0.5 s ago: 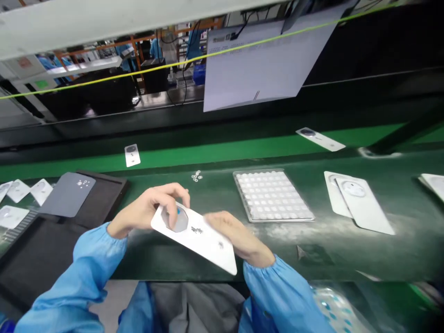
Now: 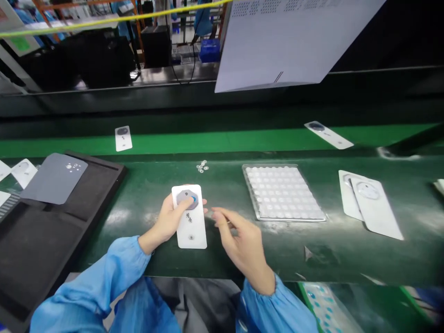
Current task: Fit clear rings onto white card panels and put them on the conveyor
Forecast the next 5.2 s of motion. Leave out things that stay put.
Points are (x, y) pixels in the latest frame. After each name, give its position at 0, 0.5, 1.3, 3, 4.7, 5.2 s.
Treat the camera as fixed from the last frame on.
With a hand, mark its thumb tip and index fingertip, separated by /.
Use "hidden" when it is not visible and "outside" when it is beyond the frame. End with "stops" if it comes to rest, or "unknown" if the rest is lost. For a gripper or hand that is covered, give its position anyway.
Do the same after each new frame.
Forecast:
white card panel with round grey camera plate: (189, 217) (186, 220) (187, 222) (196, 213) (199, 234) (211, 263)
left hand: (197, 199)/(197, 195) (194, 206)/(195, 202) (192, 213)/(197, 206) (211, 204)/(201, 184) (212, 214)/(205, 202) (222, 242)/(212, 234)
right hand: (212, 216)/(204, 217) (202, 209)/(191, 203) (198, 202)/(196, 207) (331, 327)/outside (319, 265)/(317, 266) (240, 251)/(242, 264)

